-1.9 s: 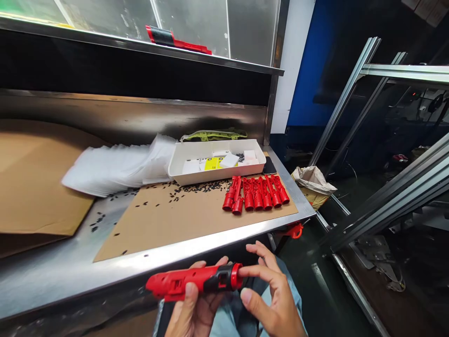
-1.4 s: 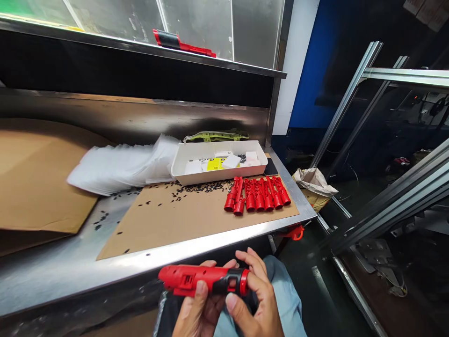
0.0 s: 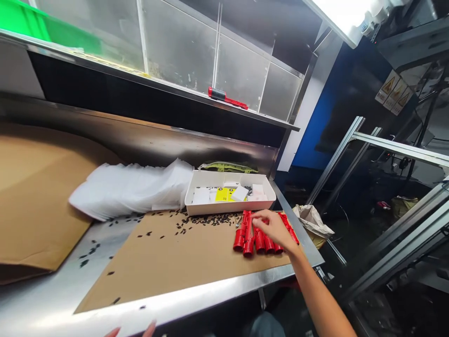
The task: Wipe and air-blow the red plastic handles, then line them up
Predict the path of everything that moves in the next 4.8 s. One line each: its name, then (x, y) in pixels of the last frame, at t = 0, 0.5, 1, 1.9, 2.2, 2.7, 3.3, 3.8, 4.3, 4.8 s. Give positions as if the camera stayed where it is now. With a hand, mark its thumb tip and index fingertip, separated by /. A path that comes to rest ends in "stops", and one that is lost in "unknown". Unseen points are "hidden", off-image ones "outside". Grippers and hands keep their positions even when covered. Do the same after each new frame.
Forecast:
red plastic handle with black grip: hidden hidden (176, 269) (172, 268) (160, 269) (161, 271) (163, 267) (169, 269) (171, 271) (178, 266)
white wiping sponge: (257, 190) (255, 190) (211, 239) (195, 246) (190, 243) (184, 255) (198, 235) (202, 238) (202, 249) (202, 248)
right hand: (253, 219)/(250, 219) (251, 192)/(254, 191) (209, 237)/(217, 213) (187, 267)/(177, 255) (183, 264)/(172, 249) (182, 263)/(167, 252) (189, 252)/(179, 241) (200, 247)/(187, 238) (200, 247)/(189, 239) (199, 259)/(184, 250)

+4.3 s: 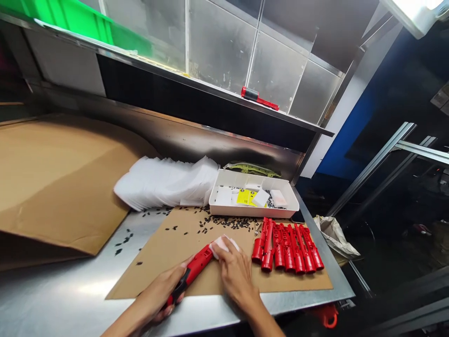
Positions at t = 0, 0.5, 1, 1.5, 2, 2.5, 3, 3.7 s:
red plastic handle with black grip: (194, 268) (200, 263) (206, 259) (207, 265) (202, 261) (189, 255) (185, 260) (182, 272)
white wiping sponge: (222, 246) (223, 246) (224, 238) (214, 253) (221, 244) (222, 227) (209, 234) (196, 256)
right hand: (222, 248)/(213, 236) (220, 261)/(207, 249) (215, 268)/(203, 254) (212, 262)/(201, 249) (222, 249)/(218, 233) (211, 249)/(206, 231) (201, 258)/(190, 243) (194, 267)/(184, 254)

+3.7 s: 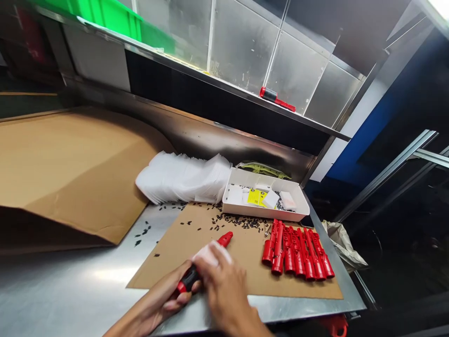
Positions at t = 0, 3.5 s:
red plastic handle with black grip: (196, 270) outside
white wiping sponge: (209, 255) (269, 191)
orange air blow gun: (337, 326) outside
left hand: (199, 257)/(200, 268) outside
right hand: (209, 266)/(199, 251) outside

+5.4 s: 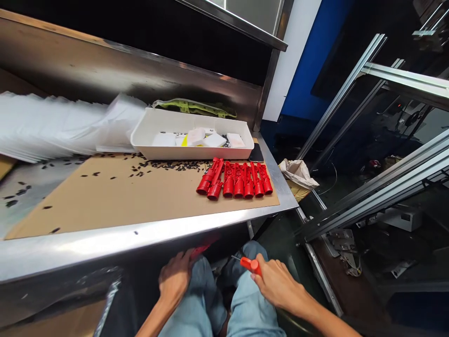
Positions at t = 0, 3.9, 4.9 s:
red plastic handle with black grip: (196, 252) hidden (119, 158)

